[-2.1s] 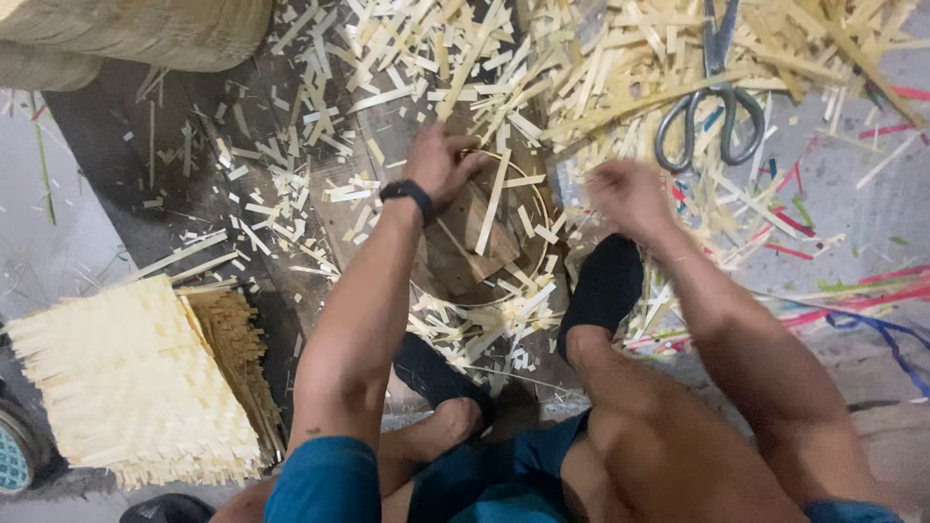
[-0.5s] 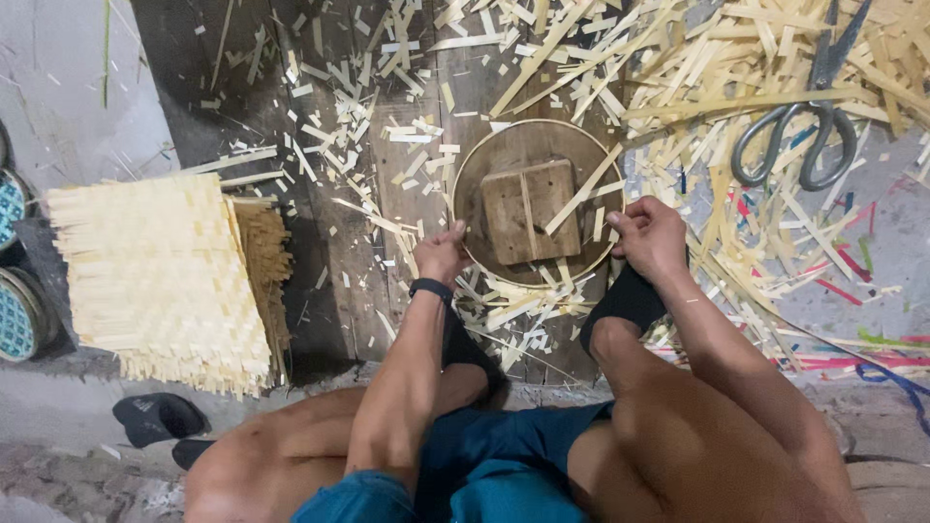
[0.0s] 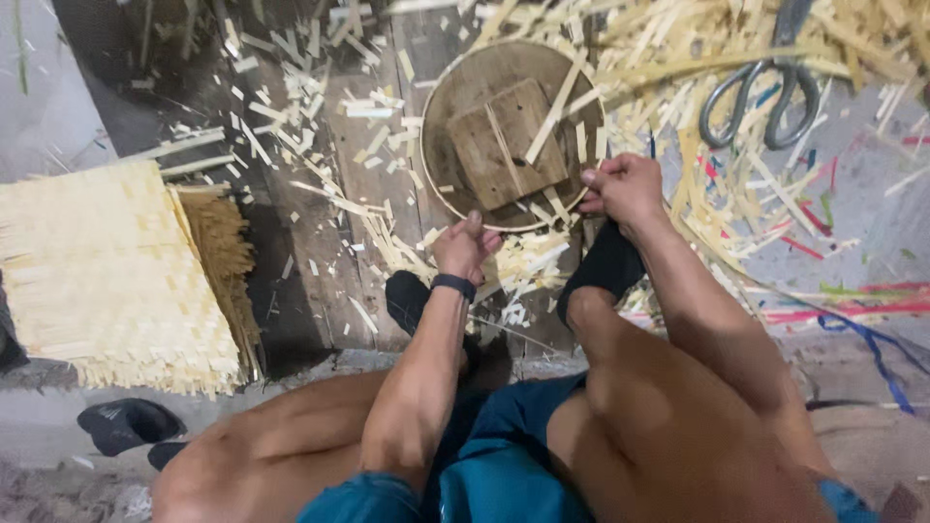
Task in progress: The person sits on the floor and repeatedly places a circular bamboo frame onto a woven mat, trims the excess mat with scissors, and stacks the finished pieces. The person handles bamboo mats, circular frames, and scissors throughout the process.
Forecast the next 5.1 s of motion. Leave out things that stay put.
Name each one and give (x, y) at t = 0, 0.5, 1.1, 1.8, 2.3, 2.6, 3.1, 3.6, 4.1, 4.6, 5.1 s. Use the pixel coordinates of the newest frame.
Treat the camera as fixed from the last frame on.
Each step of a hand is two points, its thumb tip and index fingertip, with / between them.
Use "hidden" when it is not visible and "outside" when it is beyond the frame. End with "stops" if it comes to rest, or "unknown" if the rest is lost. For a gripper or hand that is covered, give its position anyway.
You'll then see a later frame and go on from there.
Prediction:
round woven bamboo tray: (513, 135) (490, 123) (545, 52) (423, 96) (506, 94) (532, 25) outside outside outside hidden hidden
round wooden mold: (511, 139) (502, 123) (562, 84) (519, 78) stops
square woven bamboo mat: (99, 264) (99, 264) (99, 264) (99, 264) (99, 264) (99, 264) (99, 264) (99, 264) (99, 264) (79, 260) (7, 267)
left hand: (474, 214)/(477, 222) (470, 195)/(450, 206) (506, 122)/(491, 55) (290, 47)/(318, 64) (582, 158)/(549, 101) (517, 173)/(540, 135) outside outside outside (188, 246)/(187, 255) (86, 231)/(51, 201)
right hand: (588, 174)/(599, 175) (520, 208)/(554, 47) (544, 130)/(570, 80) (612, 161)/(572, 174) (624, 202)/(627, 200) (627, 197)/(626, 198) (628, 178)/(628, 178) (627, 170)/(626, 169) (630, 166)/(630, 167) (622, 167)/(628, 172) (626, 170)/(628, 174)

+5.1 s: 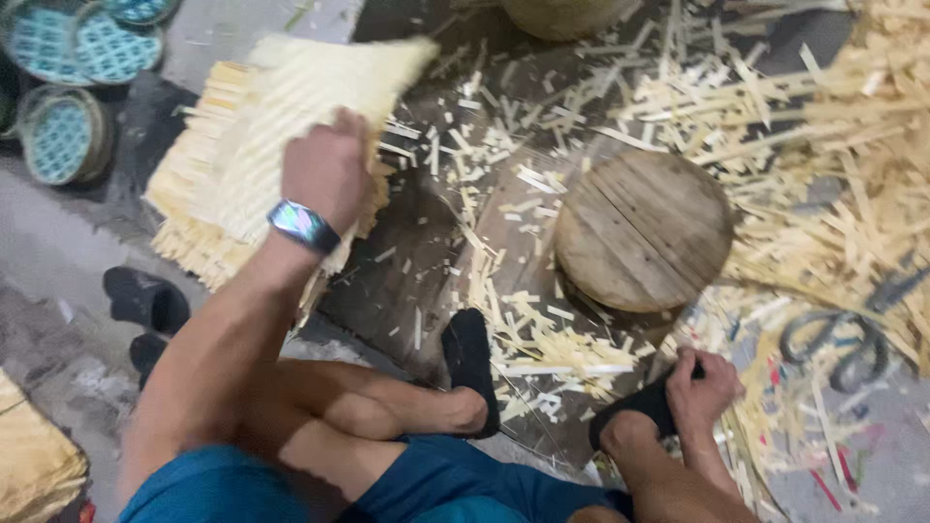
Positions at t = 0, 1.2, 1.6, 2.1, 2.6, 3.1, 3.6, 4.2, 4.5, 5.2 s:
square woven bamboo mat: (302, 138) (650, 213) (680, 221) stops
left hand: (349, 152)/(351, 123) (547, 201)/(538, 193) (515, 177)/(505, 176) (518, 191)/(507, 190) (521, 198)/(511, 196) (514, 185)/(506, 184) (496, 206)/(488, 203) (476, 219)/(468, 216) (467, 215)/(461, 209) (793, 237)/(787, 233)
right hand: (685, 351)/(684, 356) outside outside outside outside outside outside outside outside outside

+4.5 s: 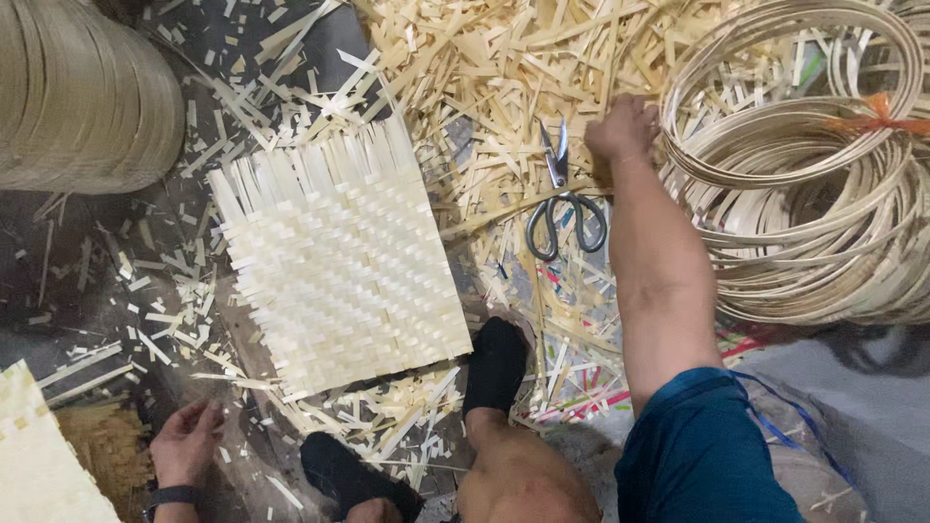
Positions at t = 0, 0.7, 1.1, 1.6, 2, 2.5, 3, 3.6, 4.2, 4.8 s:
thin bamboo hoop: hidden (697, 32) (498, 265) (463, 347) (442, 376) (359, 362) (358, 313) (373, 307) (382, 302) (379, 300)
left hand: (216, 402)/(210, 399) (357, 266)/(374, 245) (339, 268)/(373, 271) (313, 335)/(330, 370) (297, 350)/(308, 384) (212, 380)/(236, 404) (266, 351)/(257, 337) (304, 346)/(294, 336) (310, 330)/(302, 321) (306, 333)/(299, 326)
right hand: (597, 126)/(621, 97) (657, 133)/(641, 131) (698, 279)/(630, 256) (582, 269)/(576, 302) (499, 310)/(481, 279) (477, 346)/(449, 283) (436, 280)/(431, 251) (443, 273)/(446, 261) (450, 274)/(451, 263) (446, 268)/(449, 261)

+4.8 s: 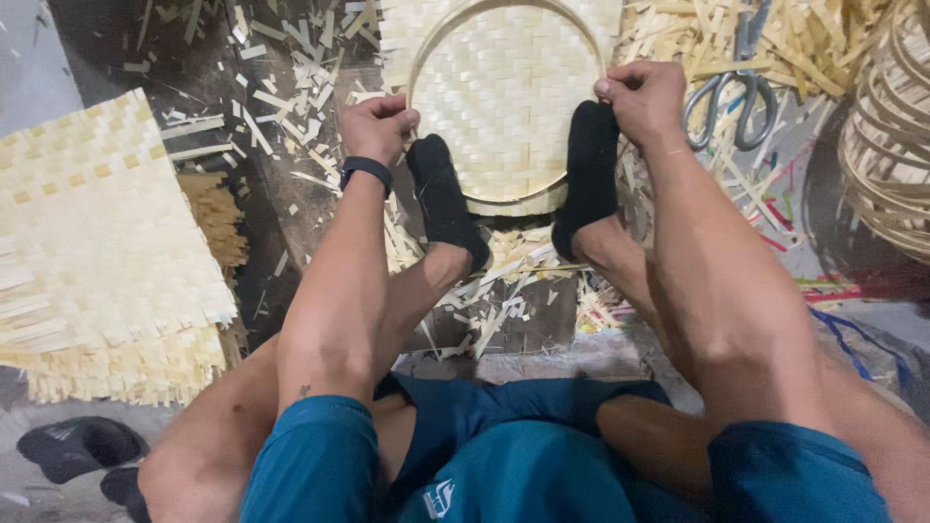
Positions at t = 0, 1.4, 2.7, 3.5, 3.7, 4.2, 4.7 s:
square woven bamboo mat: (501, 99) (534, 75) (508, 100) (508, 117) (513, 110) (522, 110) (497, 72)
thin bamboo hoop: (507, 99) (532, 79) (507, 107) (512, 119) (517, 111) (522, 110) (497, 72)
left hand: (412, 113)/(405, 103) outside outside (422, 74)/(422, 91) (413, 90)/(417, 117) (421, 108)/(423, 122) (398, 107)/(390, 106)
right hand: (601, 82)/(607, 75) (516, 159)/(494, 115) outside (424, 31)/(455, 19) (408, 62)/(444, 49) (421, 61)/(451, 18) (771, 110)/(803, 68)

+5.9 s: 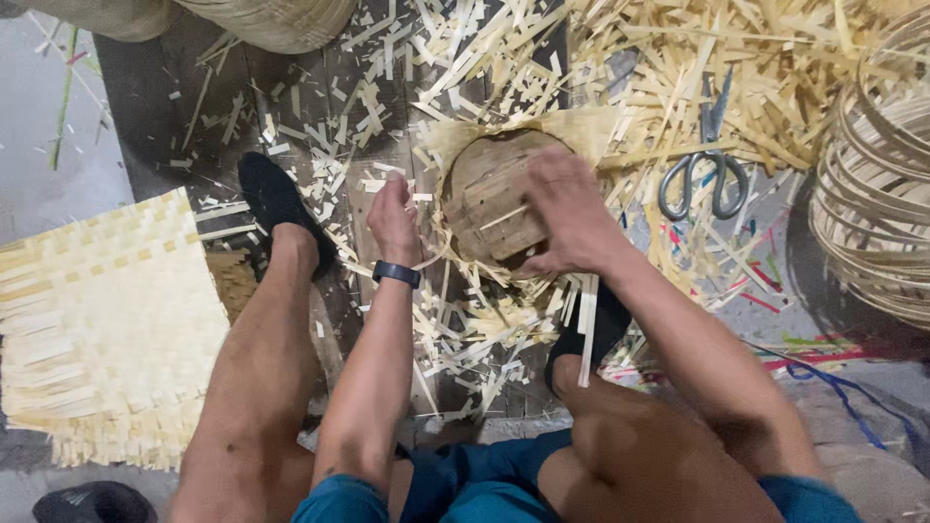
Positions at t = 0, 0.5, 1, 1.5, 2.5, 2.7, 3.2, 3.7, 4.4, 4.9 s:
round wooden mold: (509, 198) (531, 194) (511, 204) (521, 186) (520, 198) (520, 201) (521, 204) (516, 211) (503, 222) (503, 221)
square woven bamboo mat: (511, 196) (533, 196) (509, 206) (513, 192) (516, 205) (516, 210) (513, 213) (508, 218) (493, 227) (496, 227)
large metal scissors: (708, 151) (708, 151) (697, 151) (689, 159) (615, 212) (626, 209) (614, 187) (592, 168) (606, 192) (600, 187)
left hand: (390, 179)/(400, 180) (387, 142)/(355, 126) (547, 230)/(470, 187) (566, 204)/(498, 152) (570, 217)/(515, 159) (568, 226)/(520, 164) (560, 247)/(538, 170) (543, 267)/(544, 188) (539, 221)/(455, 184) (543, 245)/(506, 176)
right hand: (532, 268)/(526, 178) (502, 263)/(506, 166) (667, 173)/(697, 161) (668, 211)/(685, 201) (611, 238)/(639, 233) (625, 230)/(651, 224) (609, 209)/(645, 194) (603, 196)/(630, 159) (610, 206)/(636, 197) (603, 211)/(643, 213)

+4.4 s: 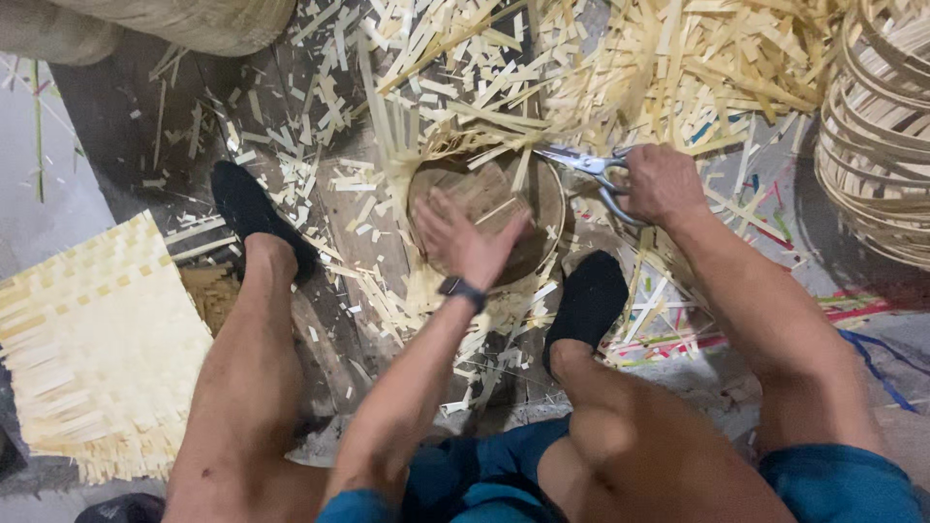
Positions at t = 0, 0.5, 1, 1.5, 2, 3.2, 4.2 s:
large metal scissors: (599, 167) (592, 161) (561, 148) (547, 155) (543, 150) (570, 162) (662, 83)
left hand: (526, 209)/(428, 180) (533, 234)/(483, 164) (524, 259)/(508, 175) (530, 211)/(450, 174) (532, 237)/(480, 164) (512, 269)/(470, 176) (475, 245)/(499, 199)
right hand: (607, 180)/(637, 166) (601, 186)/(647, 184) (575, 173)/(607, 141) (576, 171)/(605, 147) (583, 169)/(606, 146) (584, 184)/(618, 158) (660, 64)/(663, 100)

